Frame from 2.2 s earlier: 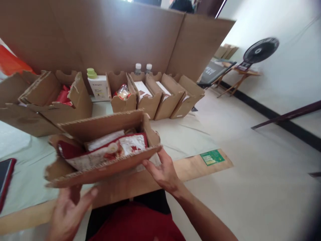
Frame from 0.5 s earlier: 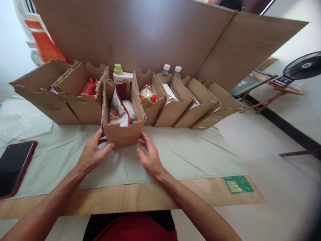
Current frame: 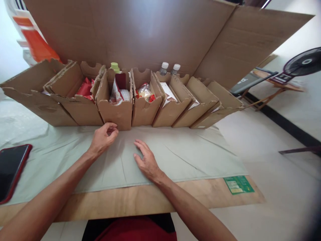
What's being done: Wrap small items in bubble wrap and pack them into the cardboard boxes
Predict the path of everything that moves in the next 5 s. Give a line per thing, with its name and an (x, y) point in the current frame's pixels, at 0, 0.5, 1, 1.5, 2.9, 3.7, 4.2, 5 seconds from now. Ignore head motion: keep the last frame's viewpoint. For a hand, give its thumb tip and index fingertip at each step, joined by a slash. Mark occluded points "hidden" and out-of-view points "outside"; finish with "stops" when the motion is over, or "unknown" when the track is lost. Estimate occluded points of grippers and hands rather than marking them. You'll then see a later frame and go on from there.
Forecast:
cardboard box with white and maroon pouch: (115, 100) (113, 88) stops
cardboard box with red snack packets: (79, 94) (79, 94) (79, 95) (101, 149) (135, 125) stops
bubble wrap sheet: (10, 129) (10, 129) (10, 129) (10, 129) (10, 129) hidden hidden (133, 181)
left hand: (117, 130)/(116, 127) (119, 171)/(126, 159) (98, 180)/(102, 173) (62, 188)/(27, 172) (25, 144)/(32, 138) unknown
right hand: (135, 155)/(131, 143) (131, 151)/(124, 144) (85, 103)/(80, 107) (154, 149)/(153, 129) (158, 155)/(161, 149) (159, 149)/(162, 146) (154, 145)/(157, 142) (155, 168)/(153, 162)

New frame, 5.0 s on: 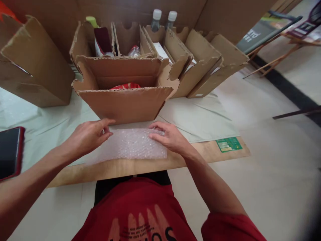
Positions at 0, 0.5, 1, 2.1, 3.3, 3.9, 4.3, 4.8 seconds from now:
bubble wrap sheet: (128, 145) (132, 139) (128, 139) (131, 138) (94, 146) (86, 138) (83, 138) (90, 140)
left hand: (109, 132)/(112, 125) (115, 141)/(118, 139) (97, 131)/(99, 124) (114, 146)/(118, 145) (75, 122)/(70, 111) (87, 156)/(82, 145) (88, 161)/(78, 148) (86, 156)/(84, 147)
right hand: (151, 135)/(149, 131) (126, 148)/(121, 143) (159, 129)/(156, 124) (129, 152)/(123, 148) (109, 168)/(101, 161) (109, 154)/(105, 143) (105, 153)/(102, 154) (105, 156)/(101, 152)

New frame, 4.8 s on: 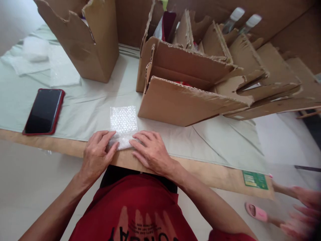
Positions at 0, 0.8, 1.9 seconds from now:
bubble wrap sheet: (124, 127) (126, 140) (185, 150)
left hand: (116, 142)/(116, 133) (117, 147)/(121, 137) (149, 157)/(153, 142)
right hand: (134, 148)/(130, 142) (135, 148)/(131, 142) (197, 145)/(194, 140)

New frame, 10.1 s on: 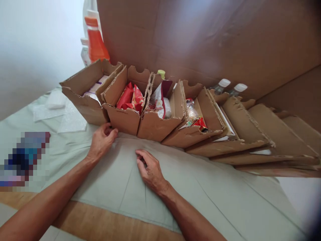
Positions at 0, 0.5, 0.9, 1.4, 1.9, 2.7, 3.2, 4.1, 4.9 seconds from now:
cardboard box with red snack packets: (128, 102) (122, 99) stops
cardboard box with white and purple packs: (90, 90) (90, 90) (91, 97) (91, 142) (112, 163) (193, 154) (193, 154) (176, 154) (183, 171)
bubble wrap sheet: (73, 118) (73, 118) (73, 118) (73, 118) (73, 118) (68, 114) (89, 151) (115, 193) (132, 220)
left hand: (116, 129)/(113, 124) (107, 198)/(113, 188) (91, 195)/(94, 187) (23, 200)/outside (71, 190)/(65, 167) (72, 144)/(72, 134) (98, 173)/(98, 177) (142, 177)/(140, 155) (102, 198)/(102, 178)
right hand: (139, 159)/(133, 153) (112, 150)/(100, 144) (81, 105)/(81, 98) (77, 176)/(79, 178) (133, 211)/(142, 186) (189, 197)/(193, 186) (190, 206)/(198, 190) (191, 183)/(191, 175) (167, 201)/(162, 203)

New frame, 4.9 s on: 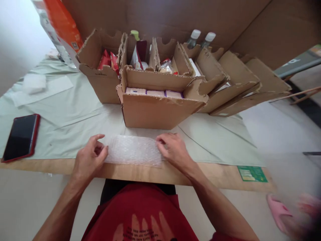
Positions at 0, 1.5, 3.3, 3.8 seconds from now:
bubble wrap sheet: (131, 150) (163, 143) (172, 71) (164, 93)
left hand: (107, 146)/(104, 136) (125, 141)/(128, 136) (130, 69)/(128, 73) (140, 92)/(135, 86)
right hand: (157, 141)/(155, 143) (190, 150)/(184, 152) (205, 79)/(204, 73) (192, 93)/(189, 91)

